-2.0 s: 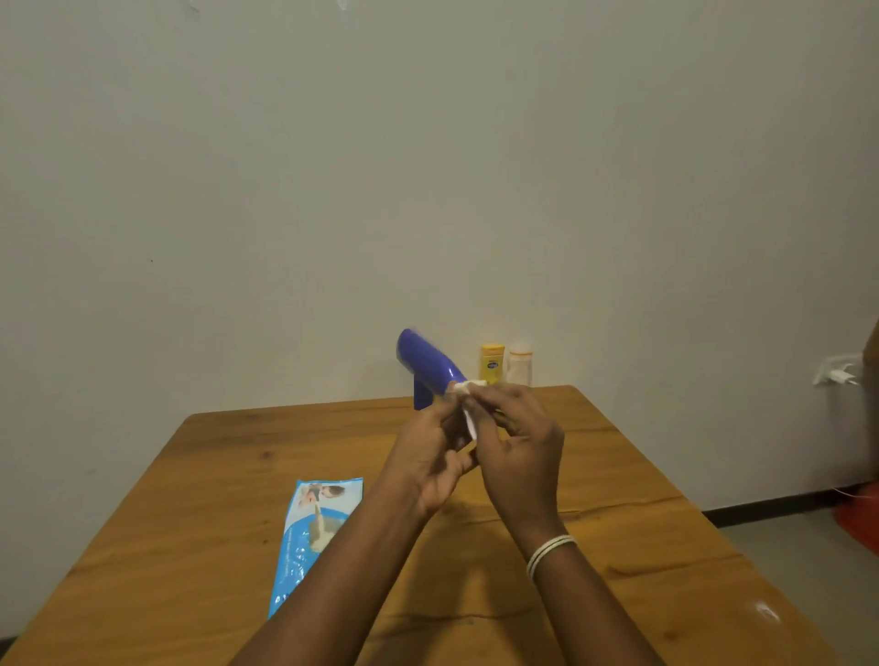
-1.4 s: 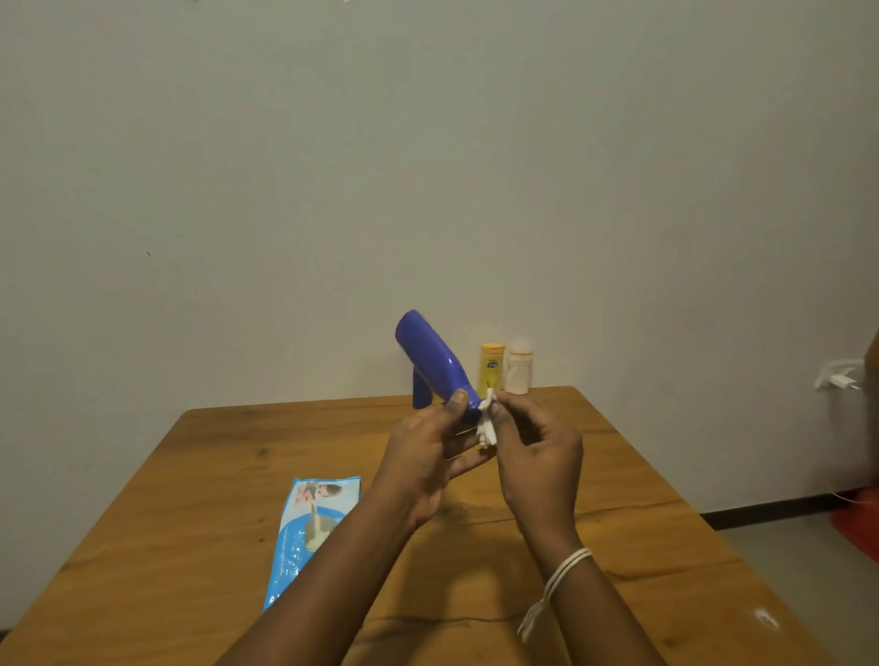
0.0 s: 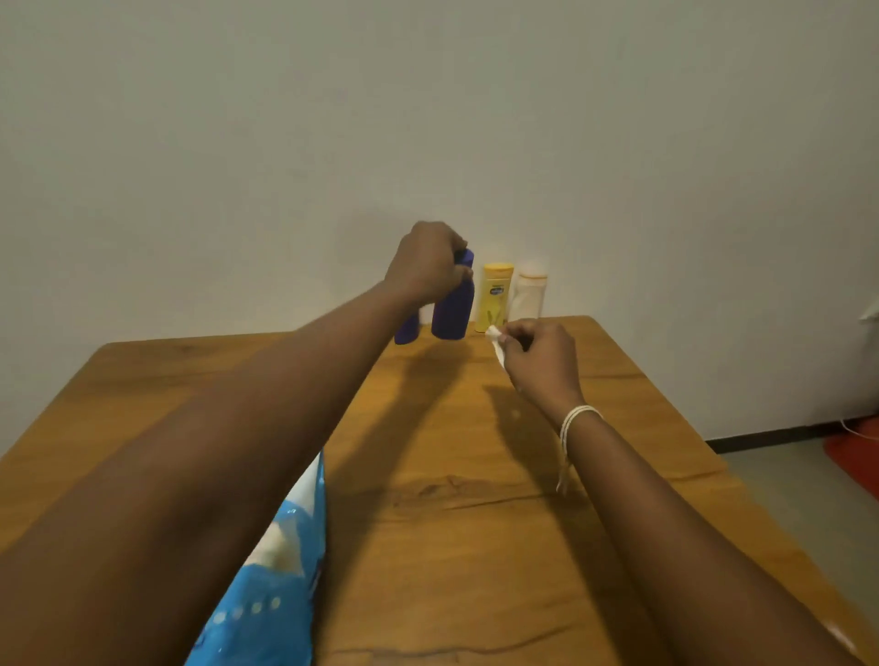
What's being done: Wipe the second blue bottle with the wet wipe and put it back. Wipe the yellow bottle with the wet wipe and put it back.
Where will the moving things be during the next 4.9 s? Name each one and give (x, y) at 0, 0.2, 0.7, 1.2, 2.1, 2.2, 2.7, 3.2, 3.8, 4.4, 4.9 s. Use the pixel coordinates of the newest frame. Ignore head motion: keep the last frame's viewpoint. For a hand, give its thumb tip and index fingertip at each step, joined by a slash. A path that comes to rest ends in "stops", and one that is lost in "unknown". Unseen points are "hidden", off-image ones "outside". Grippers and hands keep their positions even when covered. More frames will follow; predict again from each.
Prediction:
blue plastic bottle: (453, 299) (454, 282) (453, 291) (457, 308) stops
yellow lotion bottle: (493, 297) (493, 297) (493, 297) (493, 297) (536, 340) (536, 354) (532, 475) (533, 496) (485, 405) (451, 379) (455, 382)
white wet wipe: (496, 343) (500, 321) (503, 334) (520, 332) (564, 324) (563, 335) (589, 376) (542, 358) (447, 523) (500, 437) (537, 473)
left hand: (465, 269)/(450, 267) (470, 262)/(457, 249) (456, 279)/(448, 266) (494, 263)/(479, 249) (546, 353)/(540, 317) (548, 357)/(538, 325) (555, 425)/(518, 299) (492, 337)/(516, 329) (437, 293)/(453, 287) (387, 257)/(412, 257) (402, 242)/(437, 228)
right hand: (500, 336)/(499, 329) (502, 314)/(503, 306) (508, 326)/(511, 316) (529, 322)/(529, 312) (580, 317)/(569, 307) (578, 327)/(566, 318) (614, 377)/(589, 349) (558, 428)/(536, 358) (472, 600)/(447, 551) (521, 457)/(503, 419) (549, 464)/(526, 426)

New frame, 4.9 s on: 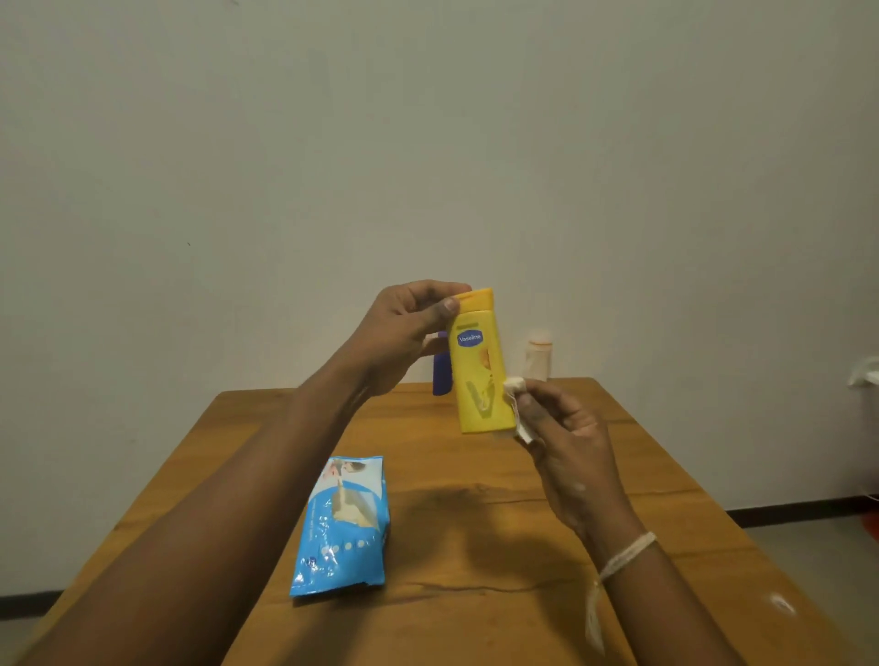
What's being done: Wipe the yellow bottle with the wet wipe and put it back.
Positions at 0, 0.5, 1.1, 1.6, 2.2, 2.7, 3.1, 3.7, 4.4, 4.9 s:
yellow lotion bottle: (478, 361) (515, 386) (493, 385) (469, 354) (476, 349) (462, 377) (463, 386) (458, 404) (487, 357) (495, 337)
white wet wipe: (516, 405) (519, 350) (493, 381) (480, 385) (513, 371) (497, 402) (502, 422) (466, 429) (519, 418) (529, 414)
left hand: (454, 304)/(469, 298) (507, 330)/(512, 313) (473, 332)/(481, 317) (448, 303)/(446, 294) (440, 341)/(432, 340) (445, 360)/(426, 346) (449, 361)/(443, 337) (452, 341)/(477, 343) (438, 305)/(451, 298) (499, 336)/(502, 325)
right hand: (521, 399)/(511, 384) (530, 353)/(527, 337) (502, 394)/(499, 377) (495, 391)/(488, 375) (520, 373)/(522, 356) (499, 386)/(502, 379) (502, 410)/(493, 401) (474, 430)/(469, 416) (531, 403)/(533, 395) (532, 403)/(536, 401)

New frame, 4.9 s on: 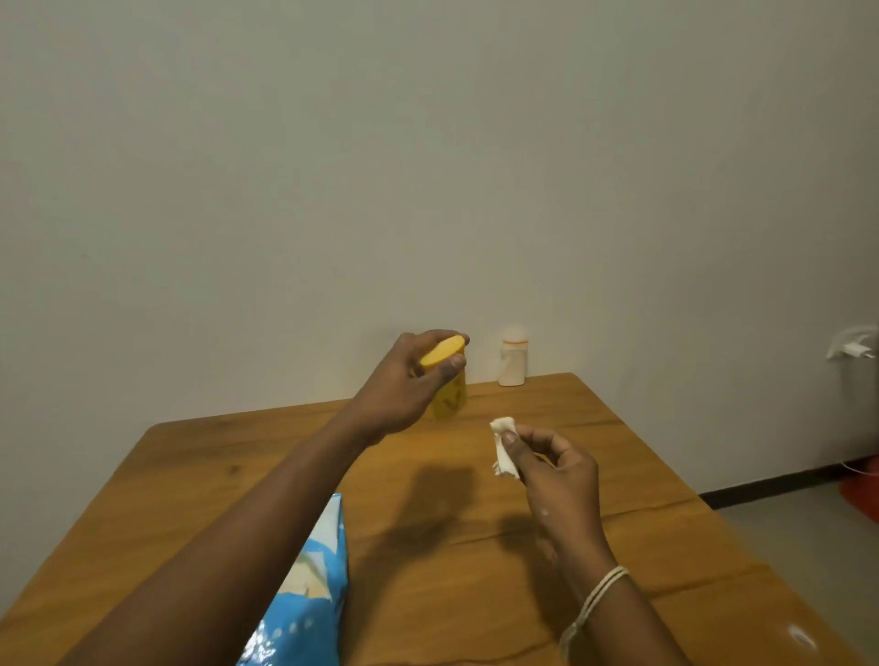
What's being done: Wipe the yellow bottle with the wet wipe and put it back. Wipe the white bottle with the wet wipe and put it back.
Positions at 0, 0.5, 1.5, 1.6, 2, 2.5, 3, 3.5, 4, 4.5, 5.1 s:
yellow lotion bottle: (446, 379) (486, 334) (495, 345) (484, 358) stops
white bottle with orange ring: (512, 360) (512, 360) (512, 360) (512, 360) (513, 361) (523, 355) (421, 441) (358, 451) (405, 473) (383, 408) (430, 449)
white wet wipe: (504, 446) (474, 491) (480, 487) (480, 487) (484, 484) (542, 442) (442, 391) (383, 368) (393, 400) (363, 419) (413, 405)
left hand: (462, 354)/(465, 338) (492, 338)/(493, 322) (488, 349)/(481, 331) (495, 349)/(483, 326) (524, 351)/(517, 333) (529, 349)/(526, 324) (464, 429)/(431, 336) (387, 395)/(369, 340) (382, 388)/(381, 392) (386, 352)/(380, 376) (389, 382)/(381, 401)
right hand: (506, 433)/(511, 429) (472, 490)/(477, 484) (475, 494)/(480, 483) (475, 493)/(479, 480) (498, 483)/(505, 481) (538, 440)/(542, 433) (452, 379)/(444, 370) (400, 373)/(380, 354) (409, 431)/(398, 393) (380, 432)/(369, 408) (427, 406)/(414, 389)

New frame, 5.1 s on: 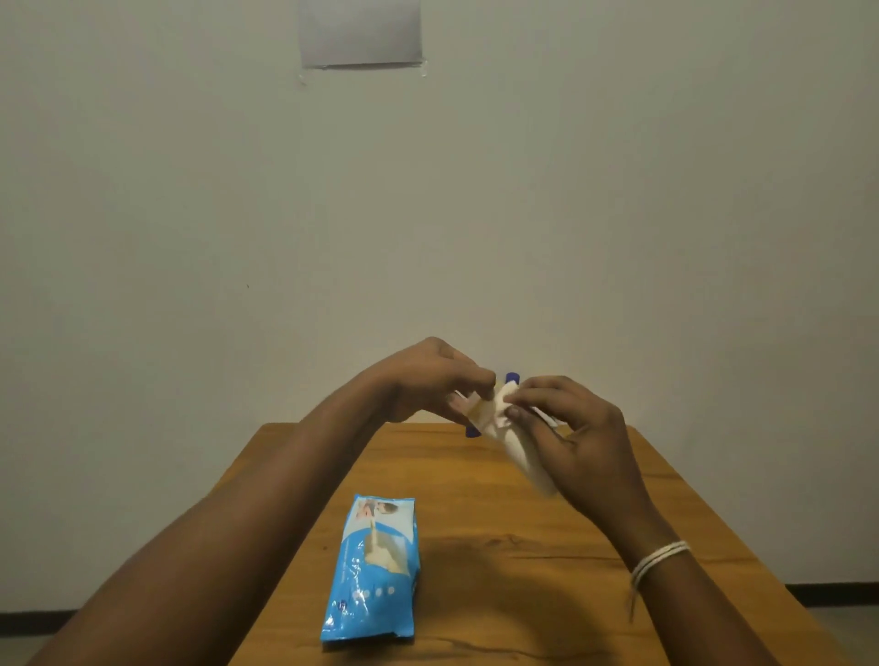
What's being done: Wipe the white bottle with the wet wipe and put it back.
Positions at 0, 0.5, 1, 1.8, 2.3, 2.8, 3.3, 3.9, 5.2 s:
white bottle with orange ring: (516, 439) (524, 418) (534, 403) (473, 383) (489, 401) (522, 374) (509, 389) (502, 404) (521, 366)
white wet wipe: (505, 409) (521, 380) (530, 343) (497, 395) (518, 390) (577, 386) (559, 426) (526, 423) (564, 397)
left hand: (485, 394)/(477, 407) (497, 367)/(503, 364) (516, 354)/(538, 322) (475, 291)/(471, 270) (505, 337)/(504, 362) (491, 336)/(480, 354) (494, 349)/(485, 345) (508, 373)/(518, 342) (479, 347)/(476, 333)
right hand: (515, 411)/(507, 397) (533, 381)/(529, 371) (544, 345)/(538, 335) (502, 391)/(499, 385) (527, 384)/(526, 367) (579, 387)/(589, 370) (569, 417)/(575, 402) (532, 413)/(527, 395) (573, 388)/(584, 371)

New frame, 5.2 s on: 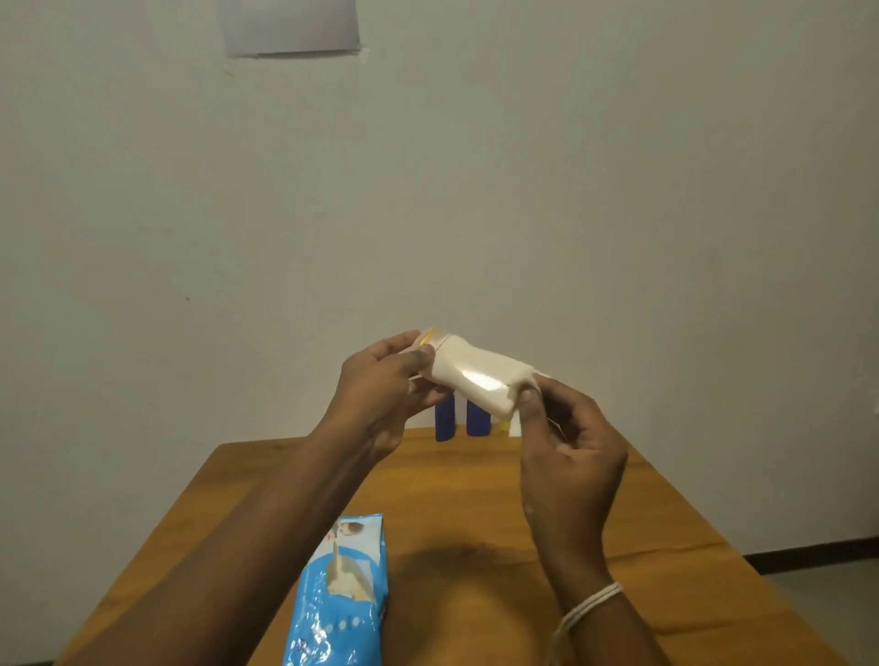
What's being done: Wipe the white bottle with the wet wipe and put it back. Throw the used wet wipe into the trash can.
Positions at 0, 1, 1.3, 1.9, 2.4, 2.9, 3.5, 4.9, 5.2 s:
white bottle with orange ring: (475, 373) (468, 431) (461, 398) (552, 391) (549, 408) stops
white wet wipe: (521, 405) (490, 409) (506, 457) (500, 525) (509, 512) (522, 515) (476, 502) (525, 347) (647, 393)
left hand: (431, 355)/(427, 339) (448, 394)/(456, 365) (428, 368)/(431, 346) (539, 383)/(562, 358) (544, 395)/(559, 376) (546, 388)/(554, 364) (456, 479)/(455, 472) (522, 342)/(521, 352) (644, 391)/(643, 397)
right hand: (530, 395)/(540, 375) (491, 392)/(486, 387) (506, 445)/(501, 437) (499, 515)/(499, 515) (508, 510)/(509, 507) (520, 529)/(521, 523) (478, 485)/(473, 492) (520, 333)/(522, 339) (647, 382)/(648, 389)

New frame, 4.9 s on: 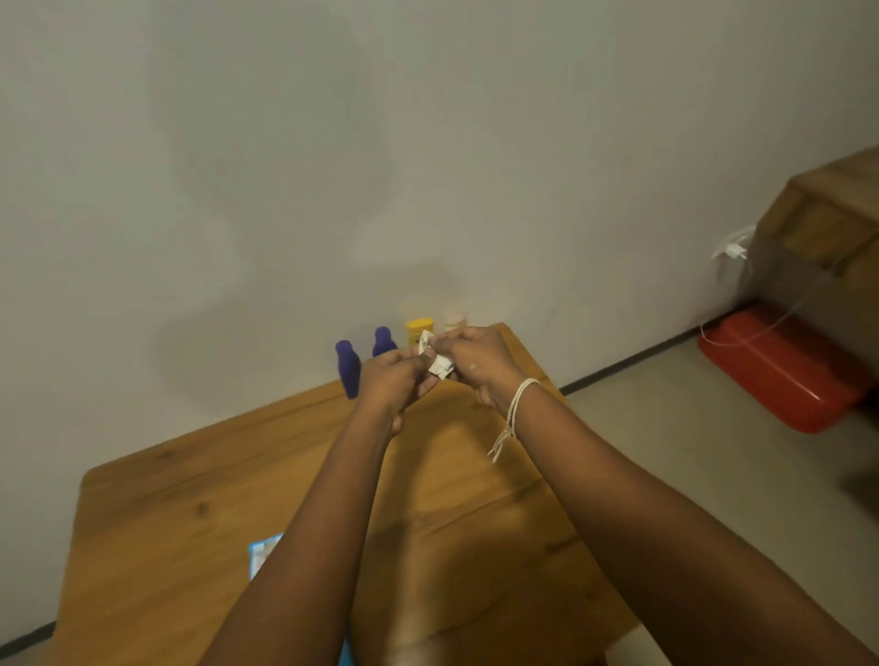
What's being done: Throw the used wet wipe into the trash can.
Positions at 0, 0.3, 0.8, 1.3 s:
white wet wipe: (435, 356) (555, 357) (624, 379) (609, 377)
left hand: (432, 354)/(432, 357) (553, 358)/(551, 361) (620, 379)/(621, 382) (601, 379)/(598, 388)
right hand: (428, 344)/(432, 349) (555, 348)/(556, 353) (622, 380)/(625, 374) (619, 377)/(626, 384)

